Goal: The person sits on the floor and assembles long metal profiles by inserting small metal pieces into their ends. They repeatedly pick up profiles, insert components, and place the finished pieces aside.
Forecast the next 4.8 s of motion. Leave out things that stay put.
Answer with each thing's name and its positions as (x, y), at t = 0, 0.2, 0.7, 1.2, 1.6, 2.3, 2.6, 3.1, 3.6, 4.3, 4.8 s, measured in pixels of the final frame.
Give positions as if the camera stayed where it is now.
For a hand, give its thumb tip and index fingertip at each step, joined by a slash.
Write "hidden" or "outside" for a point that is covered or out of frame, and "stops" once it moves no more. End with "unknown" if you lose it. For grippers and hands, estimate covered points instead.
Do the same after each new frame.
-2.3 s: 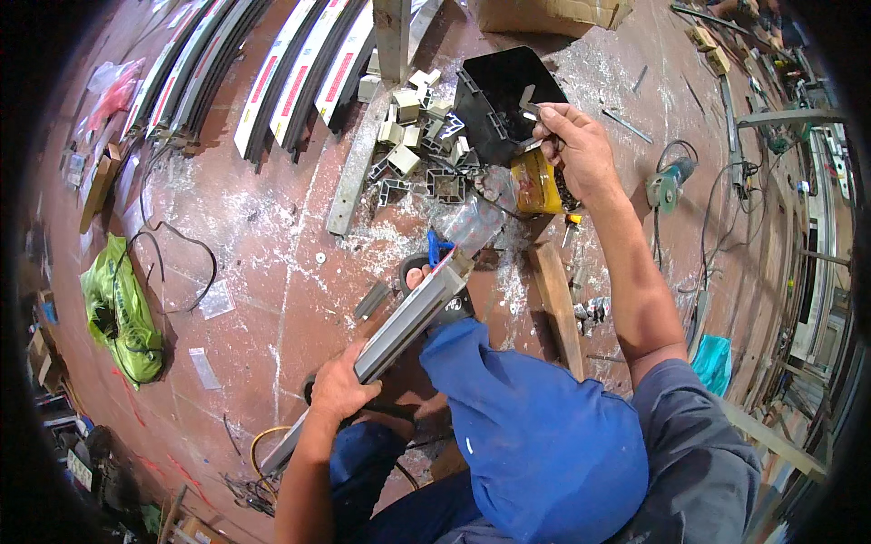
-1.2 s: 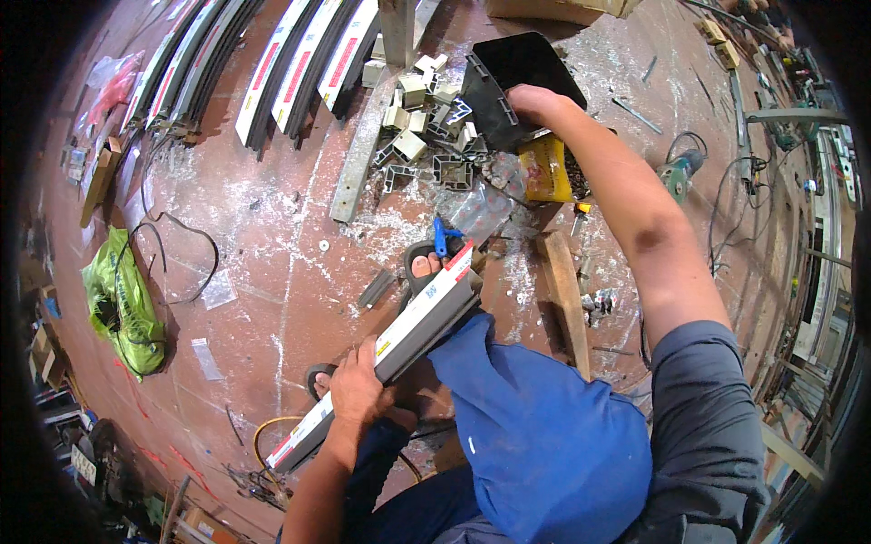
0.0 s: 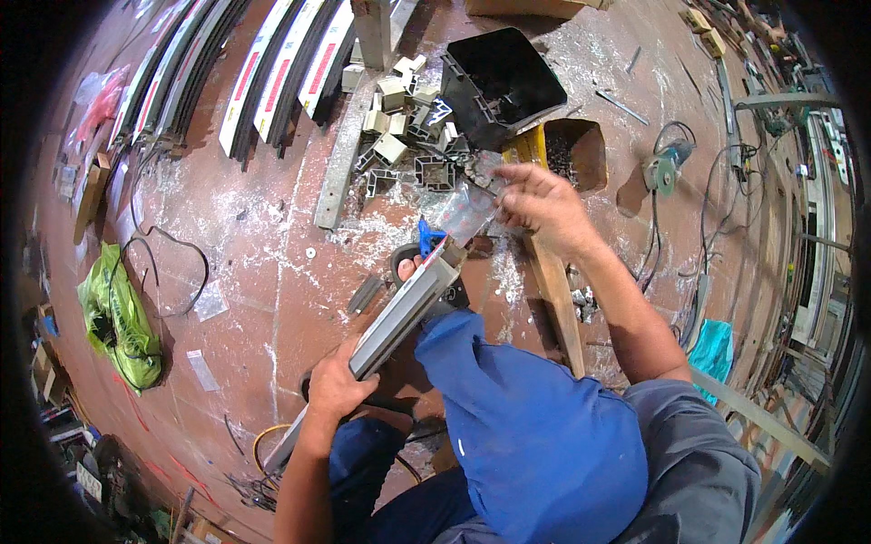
flat L-shaped metal plate: (490, 194) (480, 231) (471, 240) (470, 242) (469, 244) (464, 251) hidden hidden hidden hidden hidden
flat L-shaped metal plate: hidden hidden hidden hidden hidden hidden hidden hidden (517, 77) (515, 68) (459, 195)
right hand: (505, 198)/(495, 178) (489, 226)/(485, 217) (481, 242)/(479, 232) (482, 245)/(475, 235) (478, 249)/(480, 236) (472, 252)/(473, 243) (487, 221)/(490, 212) (490, 115)/(486, 117) (517, 84)/(503, 66) (523, 64)/(516, 67) (474, 202)/(465, 187)

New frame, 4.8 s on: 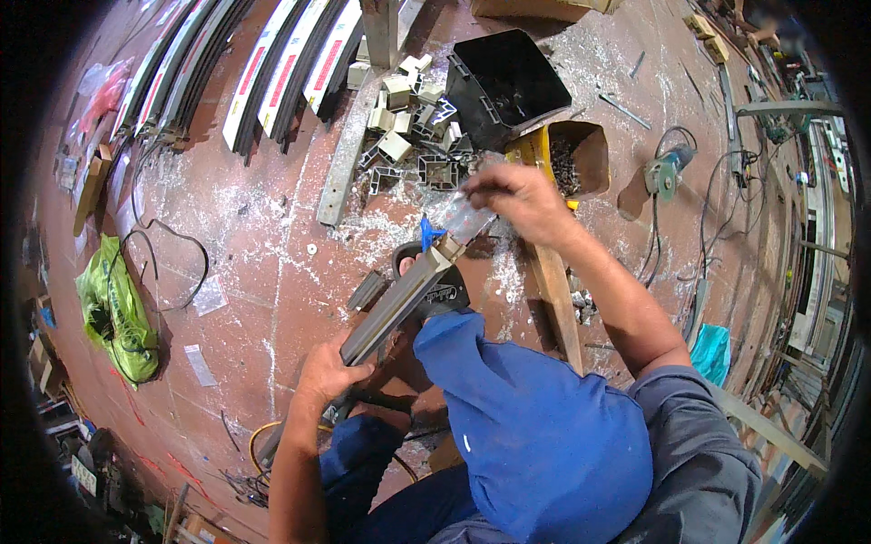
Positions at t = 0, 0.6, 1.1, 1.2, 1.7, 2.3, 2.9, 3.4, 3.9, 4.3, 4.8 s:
long grey aluminium profile with white label film: (358, 348) (351, 351) (350, 350) (350, 350) (350, 349) (353, 352) (359, 355) (363, 358) (369, 362) (365, 359) (357, 350)
flat L-shaped metal plate: (460, 194) (429, 237) (427, 238) (427, 238) (427, 238) (427, 246) hidden hidden hidden hidden hidden
left hand: (370, 371)/(359, 334) (365, 371)/(359, 342) (363, 370)/(357, 337) (365, 371)/(359, 339) (363, 368)/(359, 338) (369, 371)/(359, 337) (373, 370)/(359, 333) (377, 372)/(356, 334) (383, 390)/(359, 342) (379, 377)/(357, 339) (369, 369)/(360, 336)
right hand: (475, 202)/(466, 187) (436, 237)/(431, 230) (434, 236)/(432, 229) (433, 237)/(431, 230) (433, 234)/(429, 227) (437, 246)/(432, 238) (435, 262)/(446, 257) (441, 279)/(447, 263) (502, 213)/(498, 213) (444, 194)/(447, 165) (440, 183)/(453, 146)

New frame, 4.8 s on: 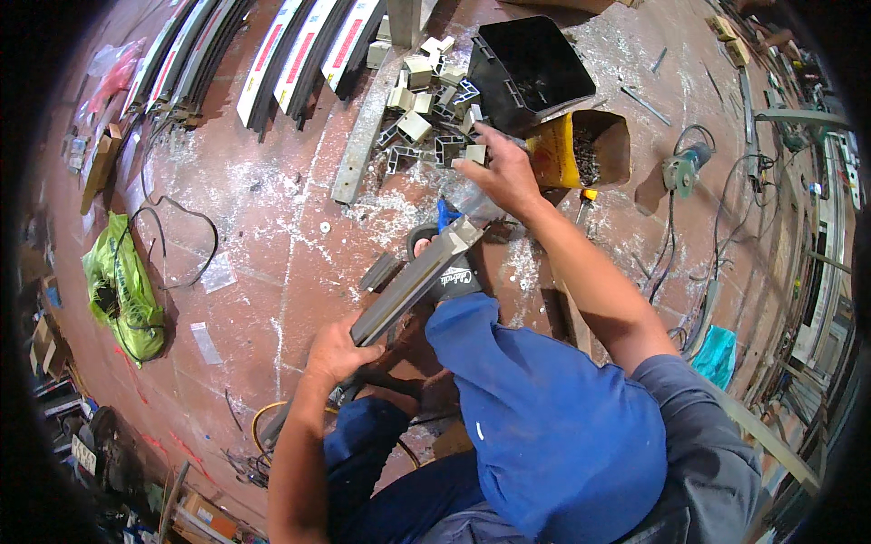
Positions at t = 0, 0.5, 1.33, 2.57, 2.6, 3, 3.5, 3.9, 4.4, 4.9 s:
long grey aluminium profile with white label film: (367, 330) (367, 332) (368, 335) (364, 333) (364, 332) (365, 326) (353, 315) (381, 277) (374, 286) (366, 319)
aluminium corner connector block: (475, 155) (478, 207) (476, 223) (466, 230) (467, 230) (457, 227) (429, 216) (432, 215) (436, 217) (454, 220)
wooden block: (577, 316) (577, 316) (577, 316) (577, 316) (577, 316) (577, 316) (608, 312) (612, 315) (609, 304) (584, 288)
left hand: (379, 350)/(371, 316) (380, 351)/(370, 318) (383, 350)/(371, 317) (379, 355)/(373, 322) (379, 355)/(374, 322) (375, 350)/(370, 320) (368, 340)/(354, 322) (367, 354)/(351, 332) (365, 361)/(348, 337) (371, 347)/(362, 317)
right hand: (460, 165)/(474, 129) (477, 225)/(486, 178) (492, 227)/(492, 200) (508, 233)/(512, 223) (507, 238)/(511, 224) (515, 243)/(520, 214) (546, 312)/(566, 287) (532, 298)/(549, 267) (532, 308)/(550, 262) (545, 312)/(567, 266)

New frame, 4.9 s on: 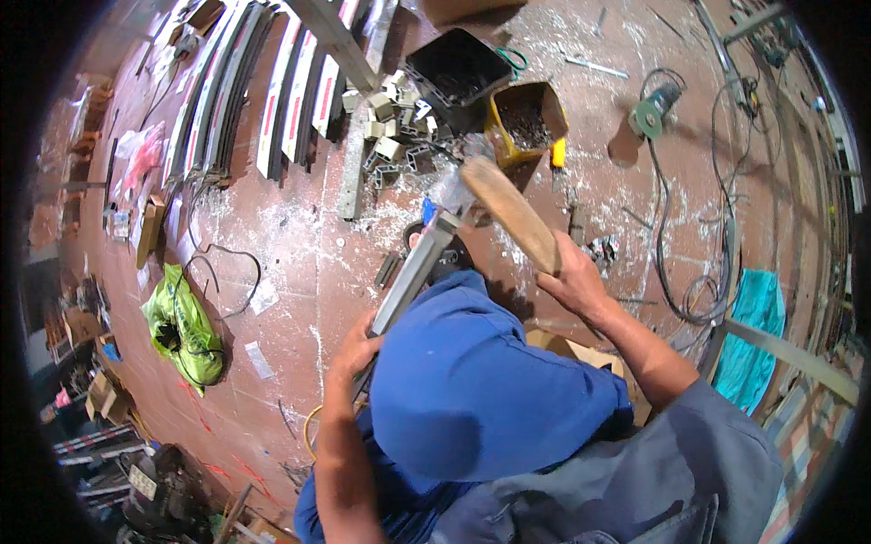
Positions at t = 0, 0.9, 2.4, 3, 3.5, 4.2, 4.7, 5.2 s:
long grey aluminium profile with white label film: (388, 316) (348, 306) (347, 283) (332, 285) stops
wooden block: (524, 228) (385, 221) stops
blue T-handle hex key: (429, 209) (429, 209) (429, 209) (429, 209) (429, 209) (449, 212) (473, 171) (408, 190)
small screw: hidden hidden hidden hidden (391, 245) (384, 240) (386, 238) (373, 236)
left hand: (392, 338)/(385, 316) (377, 338)/(344, 311) (360, 297)/(334, 275) (384, 259)/(358, 237) (390, 249)/(385, 242) (379, 244)/(379, 242) (379, 244)/(381, 241) (368, 241)/(369, 234)
right hand: (538, 278)/(548, 232) (421, 190)/(437, 199) (551, 133)/(554, 130) (528, 93)/(527, 96) (385, 242)/(398, 251) (470, 217)/(469, 207) (479, 194)/(477, 185) (385, 209)/(392, 204)

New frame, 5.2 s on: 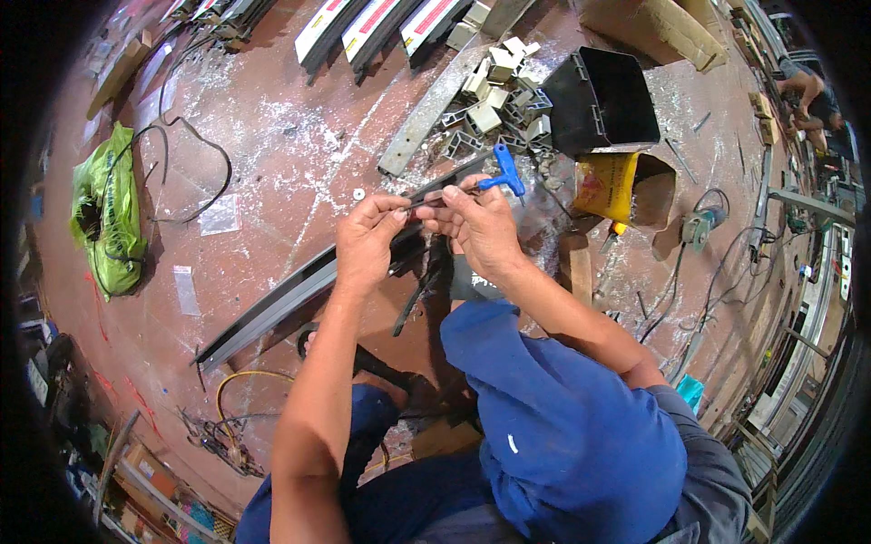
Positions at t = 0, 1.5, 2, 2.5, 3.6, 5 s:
blue T-handle hex key: (490, 182) (500, 219) (585, 177) (543, 184) (477, 149) (476, 154)
small screw: (411, 208) (417, 214) (499, 175) (475, 189) hidden hidden
left hand: (401, 212)/(406, 204) (411, 219)/(407, 211) (409, 252)/(392, 208) (402, 248)/(390, 209) (410, 244)/(395, 209) (410, 246)/(395, 213)
right hand: (450, 189)/(457, 185) (436, 221)/(423, 212) (546, 166)/(532, 166) (489, 188)/(483, 183) (461, 185)/(474, 178) (469, 181)/(463, 174)

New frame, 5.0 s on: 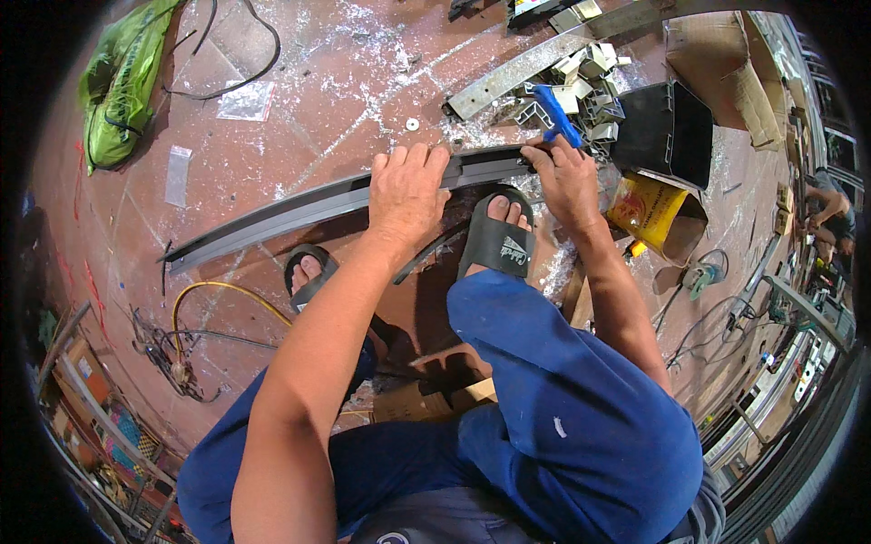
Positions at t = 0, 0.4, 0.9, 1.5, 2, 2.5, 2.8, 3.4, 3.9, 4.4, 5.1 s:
long grey aluminium profile with white label film: (357, 193) (355, 194) (357, 191) (328, 205) (353, 182) (341, 181) (343, 183) (277, 102) (181, 53) (355, 224) (341, 230)
blue T-handle hex key: (551, 131) (553, 123) (560, 152) (546, 159) (549, 142) (556, 145) (572, 127) (564, 252) (550, 281) stops
left hand: (443, 196)/(442, 156) (441, 195)/(443, 154) (443, 191)/(449, 147) (450, 176)/(425, 142) (310, 171)/(345, 190) (309, 175)/(330, 187) (310, 181)/(329, 187) (193, 47)/(215, 65) (173, 123)/(179, 87) (286, 249)/(308, 193) (362, 267)/(363, 206)
right hand: (531, 153)/(526, 144) (547, 156)/(569, 101) (549, 115)/(548, 98) (590, 121)/(556, 135) (586, 111)/(544, 126) (582, 105)/(546, 125) (603, 88)/(571, 111) (558, 228)/(576, 242) (542, 251)/(553, 248) (644, 136)/(648, 121) (638, 113)/(624, 118)

